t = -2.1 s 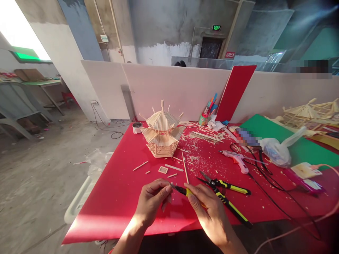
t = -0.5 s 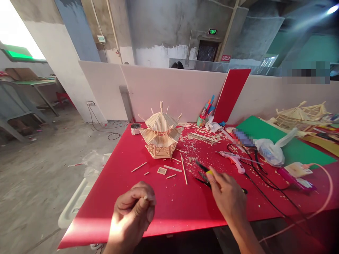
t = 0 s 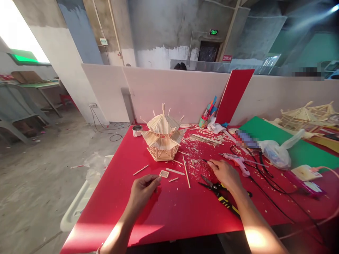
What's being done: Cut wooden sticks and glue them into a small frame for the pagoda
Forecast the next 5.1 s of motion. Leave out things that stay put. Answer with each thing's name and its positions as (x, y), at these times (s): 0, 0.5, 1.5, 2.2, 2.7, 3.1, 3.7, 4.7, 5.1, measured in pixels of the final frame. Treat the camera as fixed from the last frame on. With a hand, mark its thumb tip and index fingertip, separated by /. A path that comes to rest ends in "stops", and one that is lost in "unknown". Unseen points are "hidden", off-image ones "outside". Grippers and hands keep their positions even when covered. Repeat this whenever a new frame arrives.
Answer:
tiny wooden stick piece: (159, 176) (168, 179) (167, 168) stops
left hand: (162, 177)/(161, 186) (169, 181)/(171, 185) (160, 176)/(162, 174) (161, 175)/(164, 178) (162, 174)/(169, 171) (164, 173)/(169, 169) (166, 172)/(170, 172) (167, 172)/(169, 172) (164, 172)/(166, 174)
right hand: (209, 162)/(208, 160) (172, 177)/(169, 178) (171, 166)/(170, 168) (168, 170)/(168, 174) (169, 169)/(168, 173) (169, 167)/(168, 171) (168, 168)/(167, 171) stops

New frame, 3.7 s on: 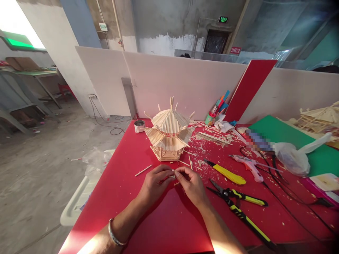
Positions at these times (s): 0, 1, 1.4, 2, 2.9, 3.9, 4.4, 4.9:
small square wooden frame: (172, 175) (171, 176) (169, 175) (171, 174) (159, 177) (158, 176) hidden hidden
tiny wooden stick piece: (174, 171) (174, 171) (172, 170) (172, 170) (162, 166) (162, 167) (170, 174) (175, 180)
left hand: (173, 176)/(176, 176) (173, 176)/(175, 177) (170, 176)/(172, 178) (177, 174)/(176, 178) (165, 169)/(163, 174) (166, 170)/(162, 174) (174, 177)/(169, 181) (177, 184)/(175, 186)
right hand: (175, 171)/(173, 174) (176, 171)/(174, 174) (173, 172)/(172, 175) (174, 171)/(171, 174) (173, 176)/(168, 176) (170, 179)/(166, 178) (228, 188)/(223, 184) (252, 171)/(252, 168)

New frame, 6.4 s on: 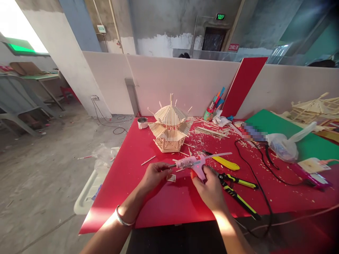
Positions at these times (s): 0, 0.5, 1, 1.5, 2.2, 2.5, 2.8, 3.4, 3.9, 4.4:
pink hot glue gun: (194, 165) (195, 176) stops
tiny wooden stick piece: (171, 167) (174, 176) (175, 177) (175, 177) (174, 177) (174, 177) (175, 176) hidden hidden hidden
left hand: (175, 171)/(173, 171) (172, 175)/(173, 177) (171, 177)/(173, 178) (172, 177)/(173, 179) (172, 177)/(174, 179) (171, 177)/(174, 179) (171, 177)/(174, 179) (172, 177)/(176, 178) stops
right hand: (193, 176)/(194, 176) (197, 182)/(200, 178) (199, 184)/(199, 177) (199, 184)/(199, 176) (200, 185)/(199, 178) (200, 185)/(198, 176) (200, 185)/(199, 178) stops

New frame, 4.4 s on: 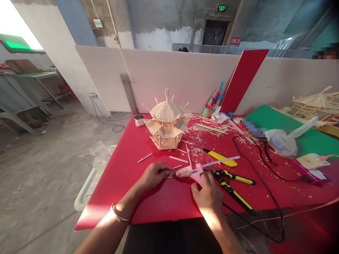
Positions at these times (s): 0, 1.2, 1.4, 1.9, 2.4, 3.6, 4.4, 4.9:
pink hot glue gun: (192, 173) (193, 175) (210, 170) (230, 174) (232, 177) stops
right hand: (198, 181)/(198, 175) (194, 181)/(199, 174) (210, 178)/(217, 173) (231, 182)/(238, 179) (191, 182)/(186, 174) (174, 175)/(170, 171) stops

